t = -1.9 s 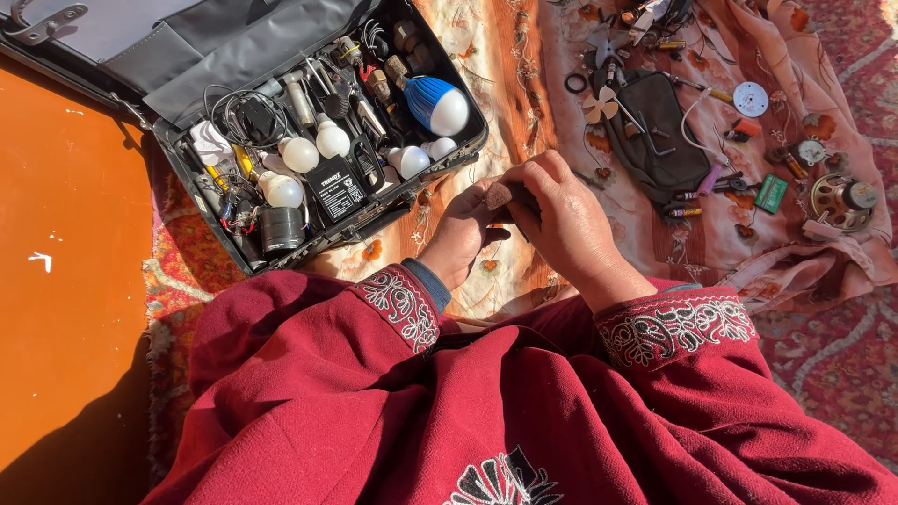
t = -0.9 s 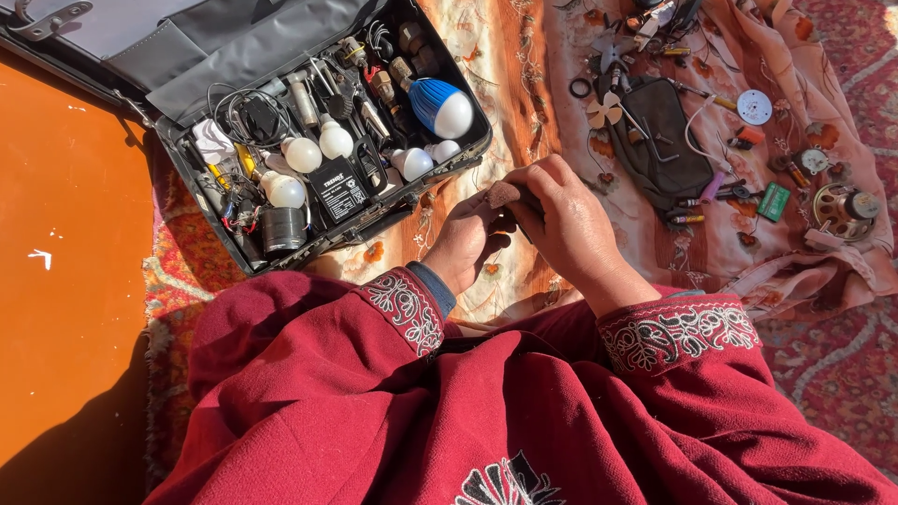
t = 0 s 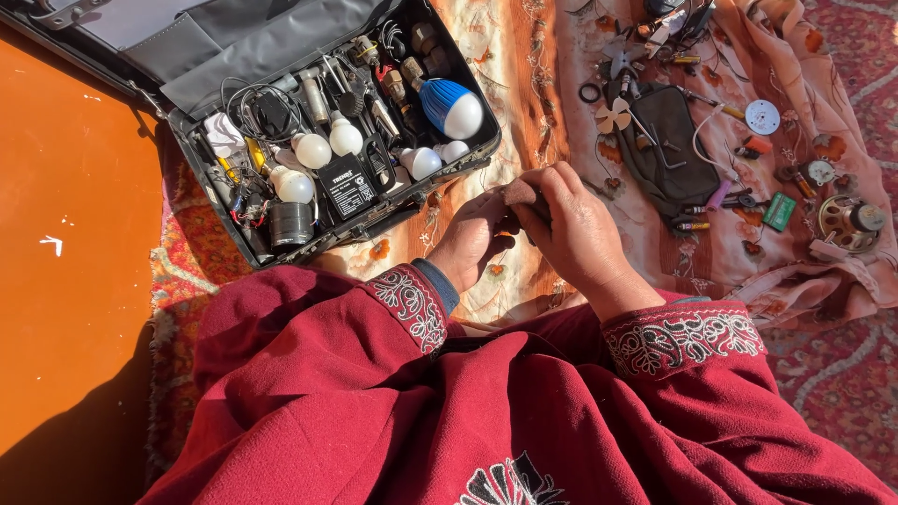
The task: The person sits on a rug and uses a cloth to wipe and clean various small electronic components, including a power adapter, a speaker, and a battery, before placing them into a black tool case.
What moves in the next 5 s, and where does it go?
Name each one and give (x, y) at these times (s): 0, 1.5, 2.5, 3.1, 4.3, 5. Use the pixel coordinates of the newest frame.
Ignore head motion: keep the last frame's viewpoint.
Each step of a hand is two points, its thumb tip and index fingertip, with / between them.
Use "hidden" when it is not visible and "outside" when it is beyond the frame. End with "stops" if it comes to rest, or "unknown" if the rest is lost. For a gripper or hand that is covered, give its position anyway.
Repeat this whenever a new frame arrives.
small dark metal component: hidden (398, 152) (374, 130) hidden hidden hidden
brown wiping cloth: (523, 202) hidden hidden (531, 240) stops
round brass-colored speaker: (849, 223) (849, 223) (849, 223) (849, 223) (869, 212) (583, 173)
left hand: (513, 190)/(517, 200) (398, 167)/(396, 147) (392, 155)/(380, 132) (487, 209)/(477, 171) (597, 229)/(605, 224) (550, 169)/(552, 162)
right hand: (512, 207)/(523, 180) (405, 166)/(415, 155) (378, 136)/(376, 127) (498, 166)/(496, 158) (866, 208)/outside (594, 207)/(603, 153)

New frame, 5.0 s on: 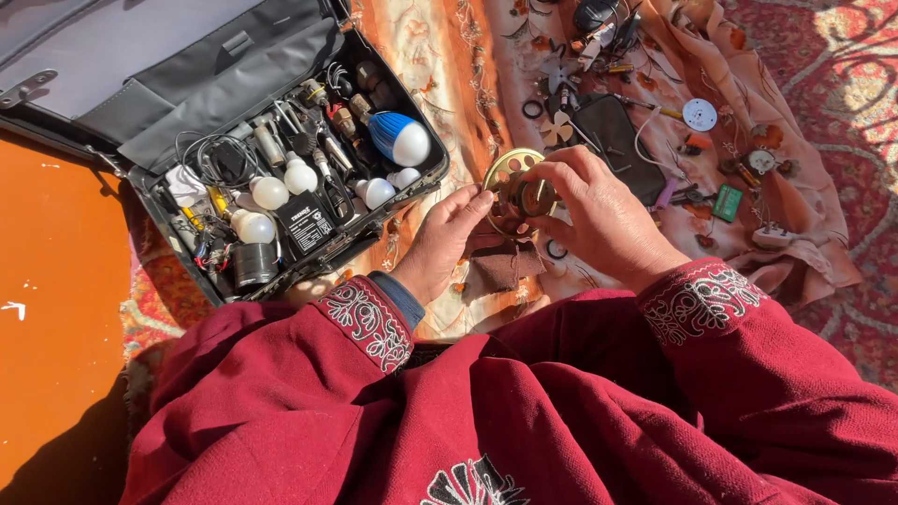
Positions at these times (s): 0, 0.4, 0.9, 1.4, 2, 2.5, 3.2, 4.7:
brown wiping cloth: (502, 264) (502, 264) (480, 270) (449, 210) (451, 252) (433, 253) (498, 258) (482, 258)
round brass-colored speaker: (521, 192) (391, 257) (383, 238) (382, 242) (411, 266) (418, 272) (424, 272) (429, 278)
left hand: (491, 191)/(497, 183) (404, 229)/(405, 212) (388, 225)/(390, 222) (393, 230)/(395, 224) (419, 242)/(424, 224) (445, 247)/(447, 226) (442, 260)/(445, 240) (450, 267)/(456, 241)
right hand: (534, 223)/(533, 172) (423, 260)/(416, 205) (489, 251)/(486, 236) (481, 199)/(476, 173) (457, 238)/(472, 228) (441, 275)/(452, 240) (506, 221)/(523, 213) (485, 215)/(474, 231)

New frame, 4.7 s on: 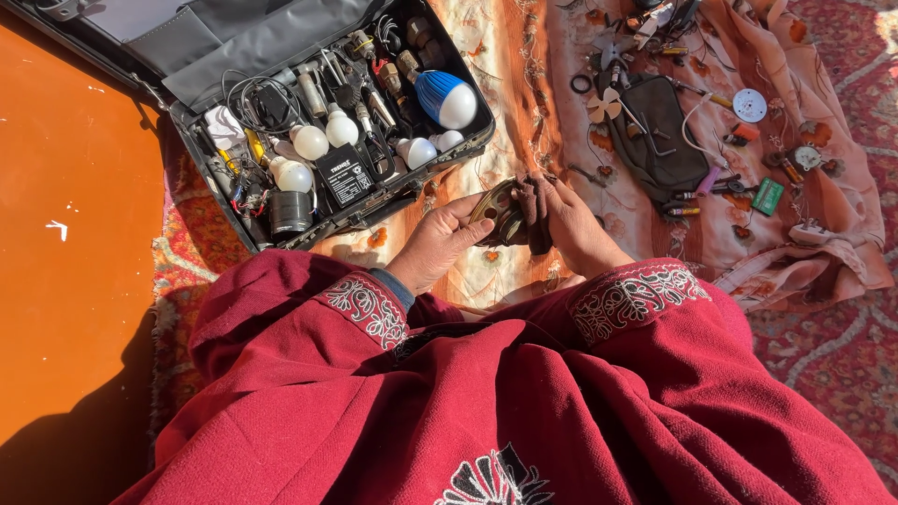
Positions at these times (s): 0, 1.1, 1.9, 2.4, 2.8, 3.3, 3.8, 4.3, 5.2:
brown wiping cloth: (533, 215) (508, 199) (491, 214) (530, 184) (559, 163) (506, 204) (508, 221) (532, 189) (507, 205)
round brass-colored speaker: (501, 215) (490, 218) (481, 230) (493, 193) (471, 191) (490, 218) (493, 234) (504, 218) (488, 219)
left hand: (501, 221)/(509, 195) (507, 226)/(511, 205) (496, 231)/(501, 214) (477, 199)/(483, 177) (463, 194)/(465, 174) (505, 222)/(509, 195) (502, 231)/(513, 215) (494, 217)/(506, 194) (494, 215)/(503, 192)
right hand: (537, 174)/(522, 191) (500, 193)/(510, 139) (488, 213)/(489, 157) (527, 176)/(523, 159) (569, 156)/(563, 136) (510, 192)/(509, 155) (498, 205)/(500, 174) (538, 168)/(523, 163) (497, 204)/(501, 152)

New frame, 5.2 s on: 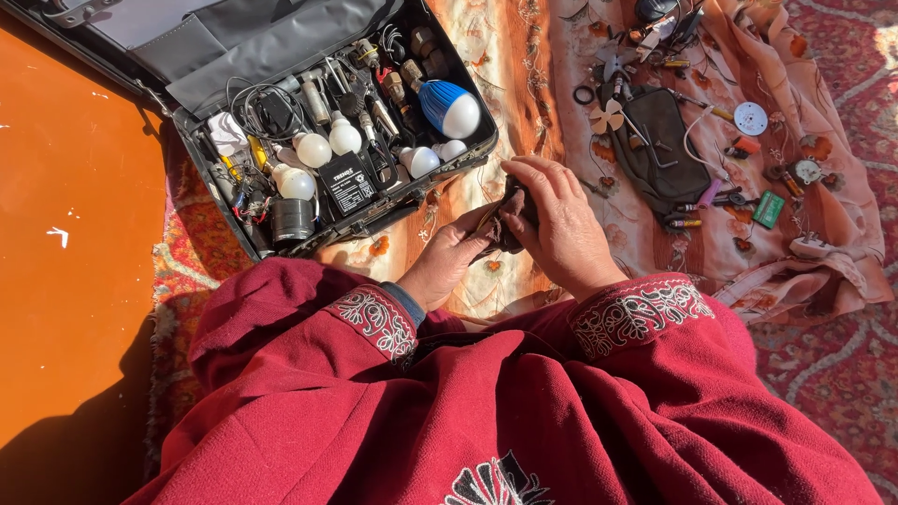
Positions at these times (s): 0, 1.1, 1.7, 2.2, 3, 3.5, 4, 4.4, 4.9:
brown wiping cloth: (511, 215) (539, 205) (527, 221) (517, 209) (507, 219) (526, 227) (514, 211) (508, 210) (505, 219)
round brass-colored speaker: (491, 227) (504, 211) (468, 187) (494, 222) (491, 230) (490, 197) (497, 223) (490, 224) (487, 228)
left hand: (497, 224)/(506, 201) (477, 212)/(491, 193) (440, 186)/(448, 170) (491, 217)/(505, 197) (488, 229)/(501, 212) (462, 196)/(474, 177) (492, 221)/(500, 202) stops
right hand: (501, 213)/(505, 161) (543, 186)/(533, 170) (527, 208)/(528, 208) (523, 195)/(527, 154) (504, 216)/(505, 172) (523, 183)/(512, 223) (514, 204)/(526, 155) (504, 211)/(505, 163) (501, 231)/(504, 180)

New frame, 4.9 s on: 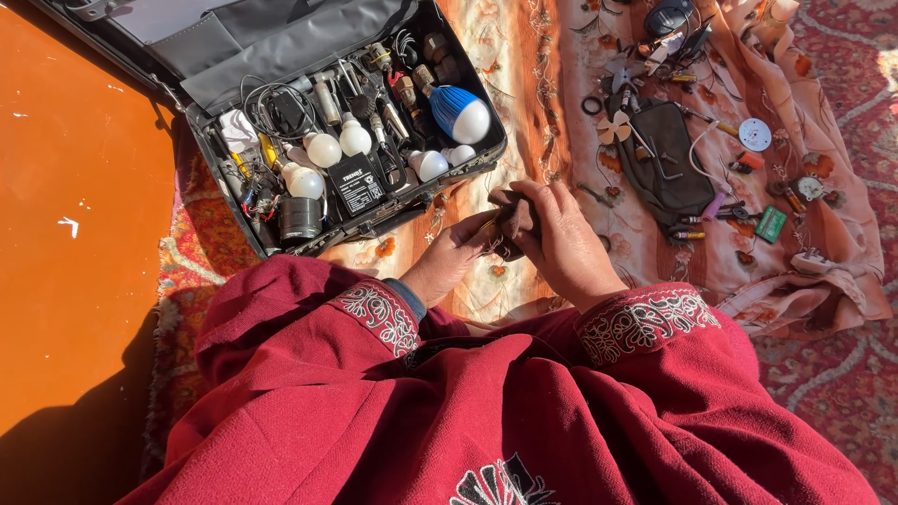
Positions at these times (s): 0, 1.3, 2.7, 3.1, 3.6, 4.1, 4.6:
brown wiping cloth: (514, 220) (515, 209) (536, 207) (540, 202) (535, 202) (491, 255) (527, 213)
round brass-colored speaker: (494, 229) (495, 222) (507, 211) (495, 197) (490, 200) (477, 231) (484, 233)
left hand: (498, 227)/(510, 209) (494, 210)/(505, 188) (486, 206)/(500, 185) (465, 193)/(475, 173) (460, 190)/(470, 170) (441, 184)/(463, 190) (464, 195)/(480, 184)
right hand: (508, 232)/(514, 181) (513, 214)/(520, 162) (536, 194)/(519, 197) (531, 198)/(504, 209) (522, 203)/(517, 201) (485, 261)/(487, 242) (518, 217)/(531, 178)

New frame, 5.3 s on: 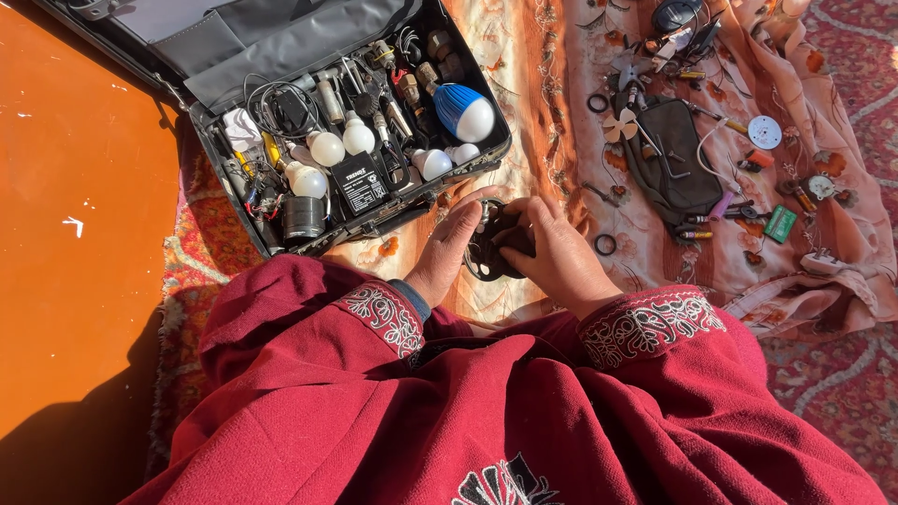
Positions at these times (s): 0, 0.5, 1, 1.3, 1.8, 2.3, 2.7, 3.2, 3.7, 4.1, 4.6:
brown wiping cloth: (515, 241) (527, 234) (506, 255) (507, 279) (499, 251) (498, 274) (506, 244) (522, 261) (508, 249) (500, 284) (499, 264)
round brass-colored speaker: (490, 240) (489, 238) (492, 248) (484, 245) (492, 260) (493, 248) (496, 259) (493, 248) stops
left hand: (467, 200)/(484, 185) (466, 195)/(482, 183) (479, 205)/(497, 199) (460, 196)/(489, 190) (479, 218)/(508, 220) (483, 210)/(508, 207) (485, 210)/(502, 207) (483, 203)/(506, 199) (490, 200)/(508, 192) (476, 200)/(501, 195) (481, 200)/(512, 198)
right hand: (502, 256)/(511, 209) (519, 236)/(524, 208) (510, 255)/(509, 235) (488, 276)/(491, 254) (495, 251)/(497, 221) (514, 280)/(498, 262) (501, 247)/(500, 216) (531, 260)/(519, 242) (514, 249)/(516, 226) (484, 274)/(483, 258) (492, 264)/(487, 235)

